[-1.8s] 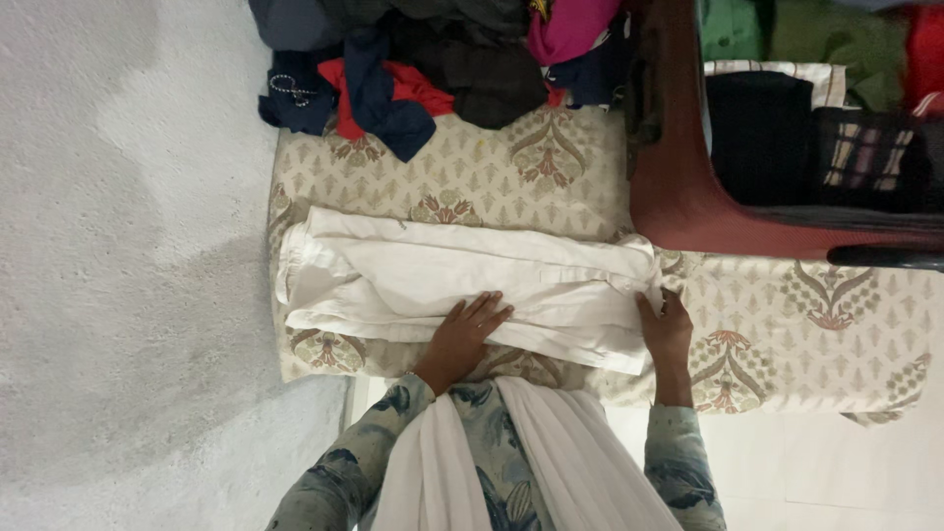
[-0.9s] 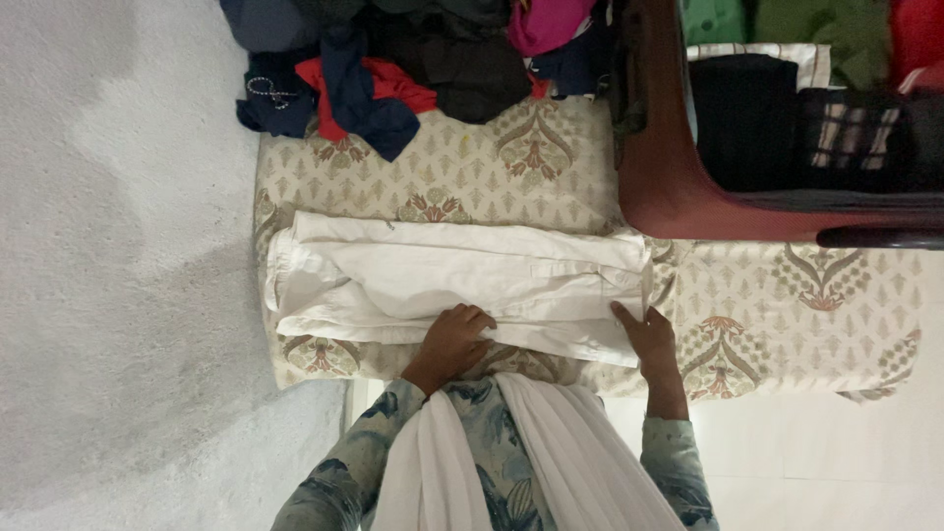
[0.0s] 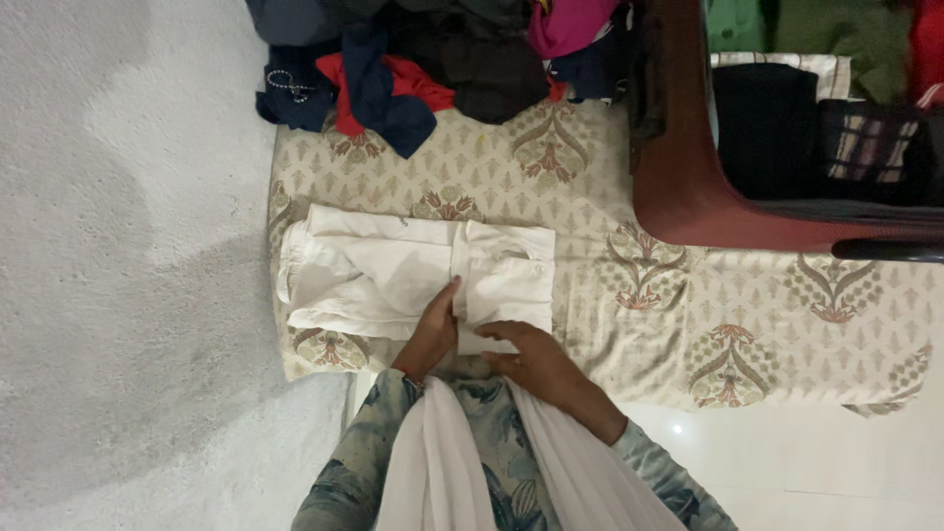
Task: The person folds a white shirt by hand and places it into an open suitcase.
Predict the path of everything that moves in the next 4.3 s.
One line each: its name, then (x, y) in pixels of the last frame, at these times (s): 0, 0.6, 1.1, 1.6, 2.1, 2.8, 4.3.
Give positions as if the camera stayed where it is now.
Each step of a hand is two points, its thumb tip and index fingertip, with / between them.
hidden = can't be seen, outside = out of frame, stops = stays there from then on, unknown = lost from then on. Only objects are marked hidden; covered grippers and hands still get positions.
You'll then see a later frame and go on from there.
left hand: (458, 290)/(474, 285) (474, 317)/(457, 289) (488, 322)/(480, 310) (482, 283)/(482, 293) (492, 282)/(488, 292) (470, 272)/(464, 264) (467, 307)/(448, 293)
right hand: (486, 357)/(480, 330) (531, 296)/(532, 265) (519, 303)/(519, 265) (517, 323)/(514, 304) (520, 331)/(512, 305) (556, 255)/(546, 234) (524, 295)/(538, 270)

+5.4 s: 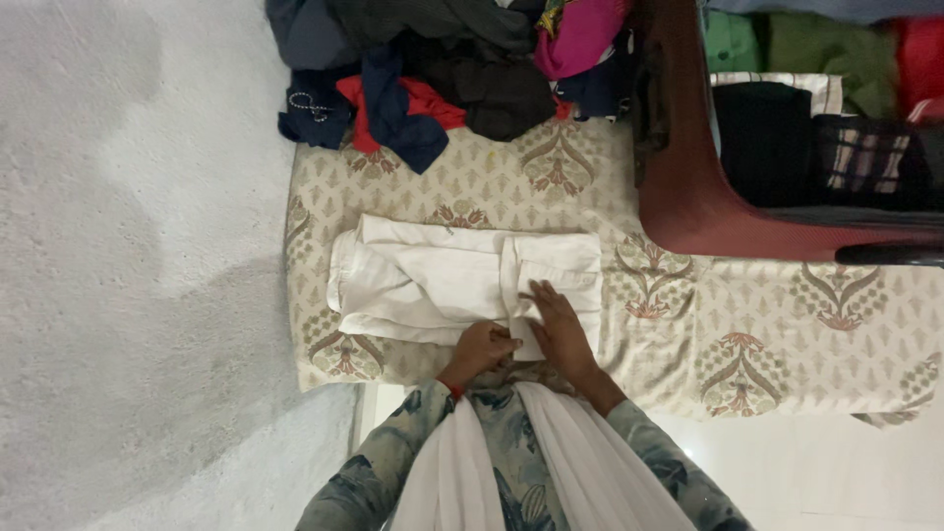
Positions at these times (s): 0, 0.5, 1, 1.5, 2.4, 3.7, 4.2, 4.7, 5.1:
white shirt: (466, 289) (461, 284) (460, 280) (457, 284) (462, 282) (522, 271) (468, 269) (463, 278) (460, 280)
left hand: (519, 342)/(509, 344) (517, 316)/(510, 320) (498, 303)/(498, 301) (499, 305)/(492, 301) (511, 338)/(501, 283) (559, 343)/(561, 292) (419, 286)/(423, 279) (380, 314)/(379, 303) (401, 330)/(393, 318)
right hand: (529, 319)/(524, 290) (581, 299)/(575, 307) (552, 316)/(548, 294) (574, 308)/(569, 286) (553, 331)/(592, 296) (601, 307)/(619, 282) (449, 344)/(440, 316) (504, 354)/(520, 332) (516, 345)/(510, 328)

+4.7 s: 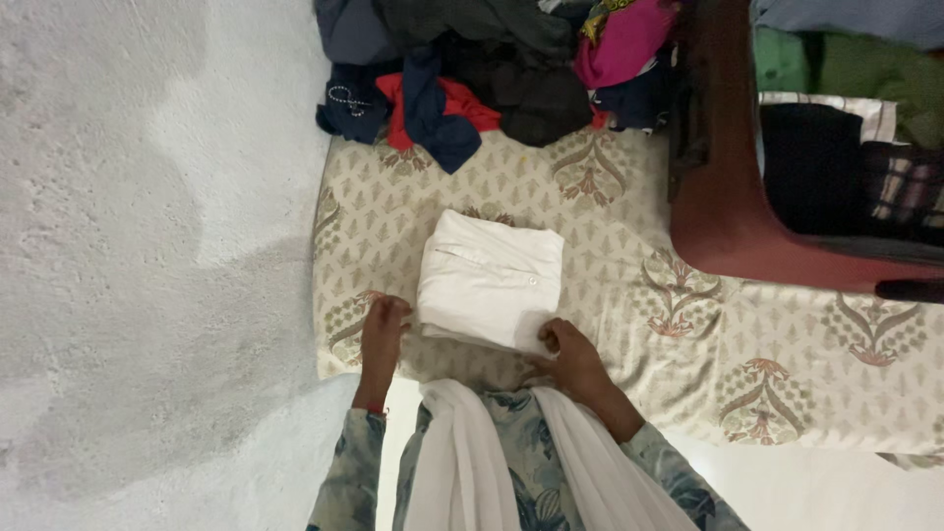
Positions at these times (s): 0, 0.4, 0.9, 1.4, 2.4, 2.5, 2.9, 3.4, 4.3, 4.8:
left hand: (406, 310)/(404, 299) (427, 328)/(420, 316) (414, 339)/(410, 328) (401, 323)/(398, 310) (444, 226)/(440, 225) (444, 226)/(441, 227) (422, 216)/(424, 226) (432, 218)/(428, 235) (445, 252)/(433, 228) (472, 265)/(460, 229)
right hand: (527, 361)/(544, 341) (541, 353)/(536, 335) (540, 370)/(539, 359) (528, 372)/(528, 355) (558, 251)/(554, 251) (559, 246)/(559, 251) (546, 242)/(556, 243) (550, 235)/(557, 240) (530, 255)/(546, 226) (482, 282)/(506, 237)

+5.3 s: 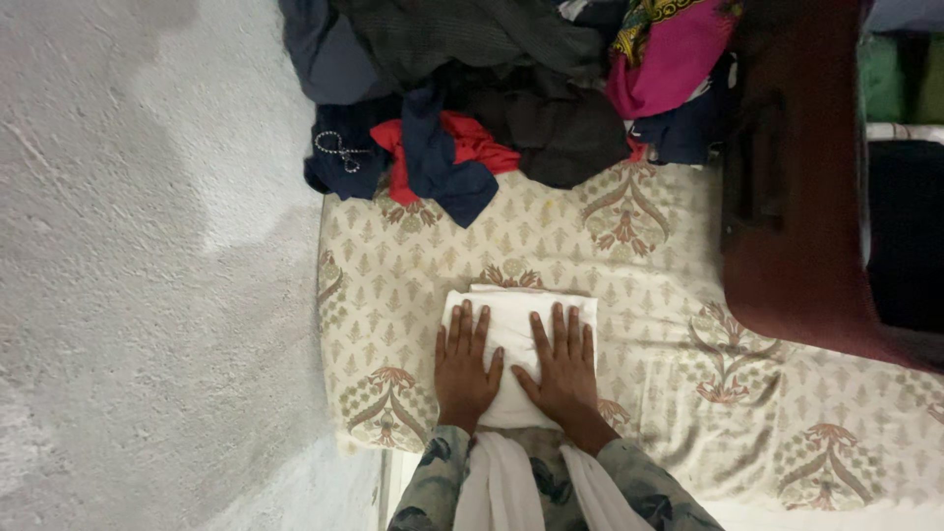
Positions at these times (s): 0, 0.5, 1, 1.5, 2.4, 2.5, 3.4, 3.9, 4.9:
white shirt: (516, 357) (519, 357) (519, 354) (526, 349) (562, 323) (562, 321) (558, 329) (562, 345) (555, 336)
left hand: (499, 348)/(484, 307) (501, 345)/(485, 306) (475, 350)/(435, 334) (491, 338)/(474, 320) (507, 366)/(495, 351) (504, 348)/(490, 339) (492, 362)/(467, 342) (583, 360)/(570, 311) (561, 342)/(544, 298)
right hand: (513, 365)/(537, 312) (515, 362)/(539, 311) (518, 362)/(541, 313) (540, 333)/(552, 296) (626, 358)/(628, 351) (623, 355)/(627, 348) (616, 373)/(634, 357) (590, 320)/(612, 283) (645, 265)/(647, 258)

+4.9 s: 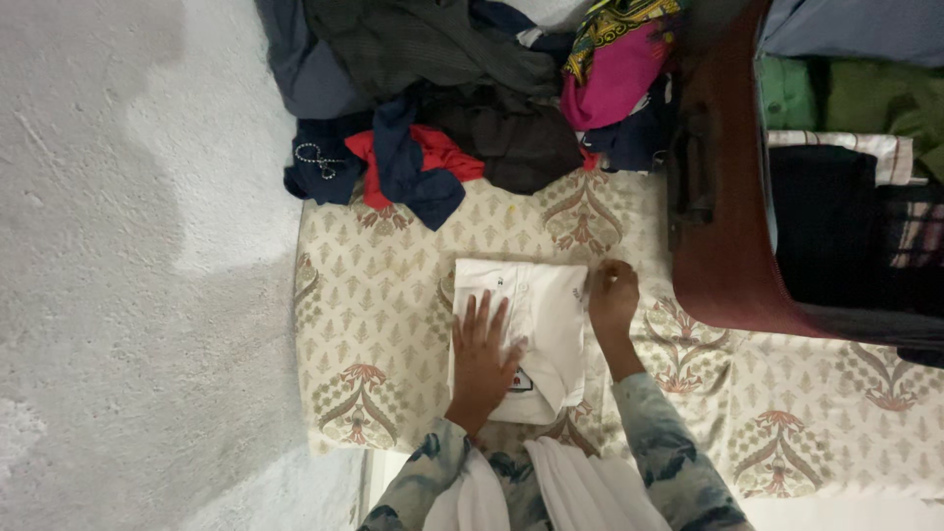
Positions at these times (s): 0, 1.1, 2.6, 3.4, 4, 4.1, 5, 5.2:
left hand: (520, 340)/(503, 299) (467, 348)/(437, 322) (520, 404)/(529, 379) (520, 404)/(529, 385) (510, 382)/(506, 346) (508, 383)/(504, 348) (488, 344)/(481, 338) (496, 351)/(485, 344)
right hand: (602, 270)/(604, 265) (588, 335)/(594, 314) (522, 330)/(535, 326) (530, 327)/(545, 325) (520, 361)/(531, 317) (520, 360)/(529, 318) (565, 337)/(587, 333) (557, 353)/(594, 314)

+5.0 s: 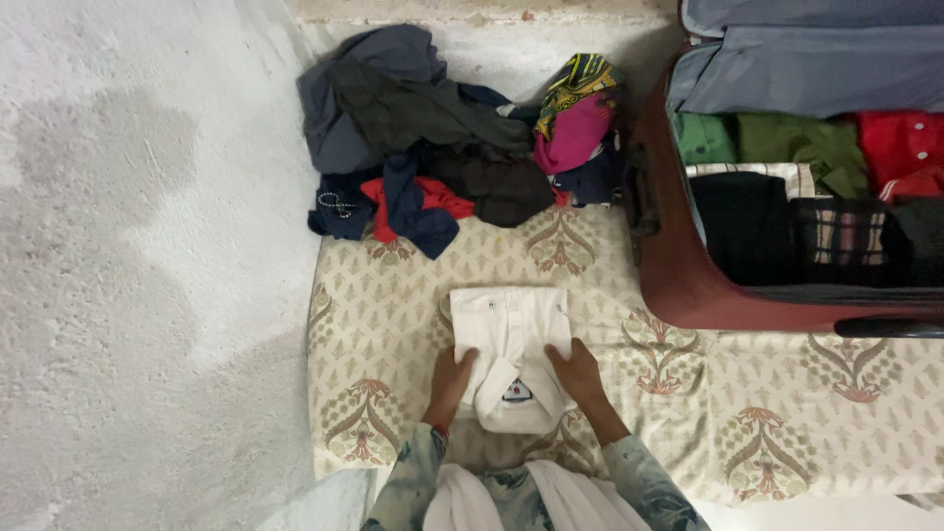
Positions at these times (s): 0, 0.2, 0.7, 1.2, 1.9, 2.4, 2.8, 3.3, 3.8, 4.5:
white shirt: (512, 355) (511, 357) (507, 360) (510, 361) (509, 353) (508, 360) (513, 357) (529, 364) (611, 387) (764, 447)
left hand: (475, 348)/(470, 349) (482, 354)/(473, 354) (489, 368)/(474, 354) (491, 369)/(475, 354) (492, 363)/(475, 348) (491, 369)/(483, 354) (491, 367)/(477, 350) (506, 377)/(490, 358) (583, 396)/(563, 372) (736, 468)/(695, 435)
right hand: (545, 344)/(565, 344) (536, 352)/(568, 320) (521, 367)/(530, 336) (526, 365)/(533, 336) (528, 359)/(534, 331) (529, 365)/(537, 336) (535, 365)/(552, 335) (554, 379)/(579, 348) (639, 400)/(667, 365) (803, 460)/(827, 415)

